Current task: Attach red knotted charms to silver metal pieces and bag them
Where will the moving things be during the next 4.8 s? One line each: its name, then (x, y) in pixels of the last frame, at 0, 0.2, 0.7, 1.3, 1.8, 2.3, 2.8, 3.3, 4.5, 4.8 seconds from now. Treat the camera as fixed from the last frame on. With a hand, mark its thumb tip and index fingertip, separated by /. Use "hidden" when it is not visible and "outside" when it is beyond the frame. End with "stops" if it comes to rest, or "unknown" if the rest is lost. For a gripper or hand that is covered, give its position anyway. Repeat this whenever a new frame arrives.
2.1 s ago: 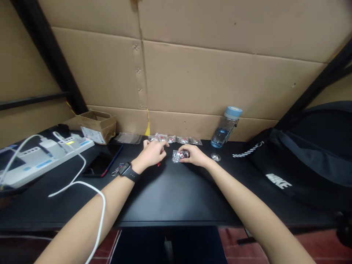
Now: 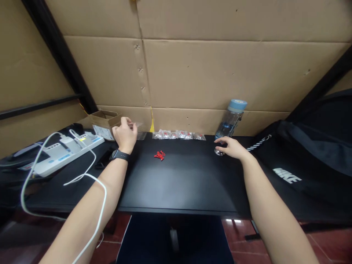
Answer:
small clear plastic bag: (136, 125) (159, 131) (178, 146) stops
round silver metal piece: (219, 151) (218, 149) (219, 150) (217, 149) (188, 148) stops
red knotted charm: hidden hidden hidden hidden (172, 147) (186, 145) (188, 148) (187, 150) (185, 149) (183, 150)
left hand: (136, 127)/(133, 120) (159, 132)/(159, 127) (167, 146)/(167, 148) (165, 150)/(164, 152) (172, 146)/(171, 147) (183, 145)/(184, 144) (185, 147)/(186, 149) stops
right hand: (216, 148)/(214, 143) (217, 154)/(214, 146) (219, 156)/(216, 149) (216, 155)/(213, 145) (188, 155)/(187, 142) (188, 154)/(188, 140) (188, 155)/(188, 141) (187, 156)/(187, 141) (186, 156)/(188, 145) (186, 157)/(189, 145)

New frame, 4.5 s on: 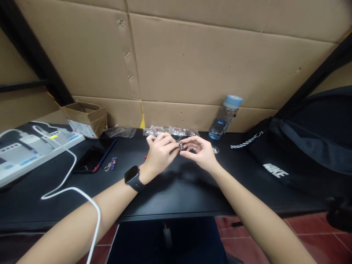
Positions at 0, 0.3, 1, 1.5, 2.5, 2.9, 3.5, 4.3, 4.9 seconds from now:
round silver metal piece: (181, 147) (182, 146) (181, 145) (183, 147) (182, 155) (184, 160) (192, 153) stops
round silver metal piece: (216, 150) (216, 150) (216, 150) (216, 150) (216, 150) (216, 150) (216, 150) (214, 141) (178, 146)
red knotted charm: (179, 147) (178, 148) (179, 146) (183, 147) (183, 155) (184, 156) (192, 148) stops
red knotted charm: hidden hidden hidden hidden hidden hidden hidden (163, 145) (180, 148)
left hand: (179, 145)/(179, 148) (180, 147)/(180, 149) (179, 145)/(178, 151) (181, 146)/(180, 153) (180, 151)/(182, 150) (183, 160)/(185, 158) (151, 151)/(154, 152) (163, 145)/(162, 145) (179, 147)/(178, 148)
right hand: (181, 155)/(184, 143) (182, 157)/(185, 143) (181, 155)/(185, 144) (186, 148)/(181, 144) (186, 155)/(186, 157) (190, 155)/(188, 156) (211, 151)/(206, 142) (212, 147)/(209, 138) (182, 156)/(183, 140)

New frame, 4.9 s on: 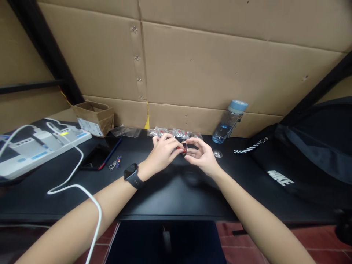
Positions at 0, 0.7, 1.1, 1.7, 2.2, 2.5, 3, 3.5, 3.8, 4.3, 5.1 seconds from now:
round silver metal piece: (195, 156) (195, 156) (195, 156) (195, 156) (195, 156) (195, 156) (195, 156) (195, 156) (195, 156) (194, 155) (186, 146)
round silver metal piece: (185, 148) (185, 147) (184, 147) (186, 150) (188, 149) (188, 149) (186, 151) (189, 163) (184, 163) (181, 158) (184, 146)
red knotted charm: (195, 151) (195, 151) (195, 151) (195, 151) (195, 151) (195, 151) (195, 151) (195, 151) (195, 151) (195, 151) (187, 147)
red knotted charm: (183, 150) (185, 150) (184, 150) (182, 152) (180, 149) (180, 149) (184, 152) (186, 161) (183, 158) (178, 154) (182, 146)
left hand: (183, 149)/(182, 150) (183, 150)/(182, 151) (183, 150)/(182, 152) (181, 151)/(180, 153) (181, 150)/(181, 150) (182, 149)/(181, 149) (181, 153)/(179, 145) (187, 164)/(186, 164) (182, 159)/(182, 160) (179, 155)/(178, 157) (181, 146)/(181, 147)
right hand: (186, 158)/(187, 142) (187, 158)/(188, 143) (186, 158)/(187, 143) (184, 159)/(188, 148) (184, 158)/(189, 149) (184, 158)/(189, 149) (188, 154)/(184, 154) (189, 160)/(188, 162) (195, 153)/(191, 147) (195, 151)/(195, 152) (187, 148)/(187, 147)

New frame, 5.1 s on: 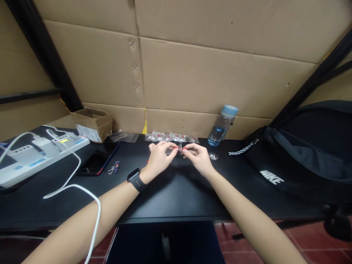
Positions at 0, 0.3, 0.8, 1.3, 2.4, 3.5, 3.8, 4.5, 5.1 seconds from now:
small clear plastic bag: (177, 147) (177, 147) (177, 147) (179, 152) (178, 152) (176, 152) (175, 152) (177, 155) (181, 159)
round silver metal piece: (181, 149) (183, 149) (186, 150) (194, 154) (186, 158) (180, 157) (179, 156) (180, 156) (181, 154)
round silver metal piece: (180, 149) (181, 149) (183, 150) (191, 154) (185, 158) (179, 157) (177, 156) (178, 156) (180, 155)
red knotted charm: (184, 150) (185, 149) (189, 150) (196, 154) (188, 158) (182, 155) stops
left hand: (177, 149)/(177, 150) (178, 149)/(178, 150) (175, 147)/(176, 145) (182, 168)/(185, 162) (183, 173)/(186, 164) (179, 176)/(183, 167) (177, 173)/(182, 165) (176, 173)/(181, 165) (177, 178)/(185, 172)
right hand: (184, 151)/(184, 150) (185, 151)/(184, 143) (183, 157)/(183, 145) (192, 159)/(191, 152) (186, 162)/(187, 158) (181, 159)/(181, 159) (180, 158)/(179, 156) (185, 160)/(184, 157) (181, 157)/(187, 155)

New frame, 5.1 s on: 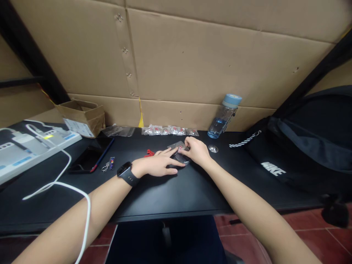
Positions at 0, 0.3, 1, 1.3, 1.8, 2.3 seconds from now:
left hand: (177, 172)/(185, 166) (175, 172)/(183, 166) (168, 154)/(173, 147) (171, 154)/(172, 151) (173, 153)/(176, 150) (171, 152)/(173, 150)
right hand: (180, 150)/(187, 148) (183, 152)/(187, 150) (187, 152)/(184, 146) (182, 151)/(181, 151) (184, 154)/(183, 153) (185, 154)/(186, 155)

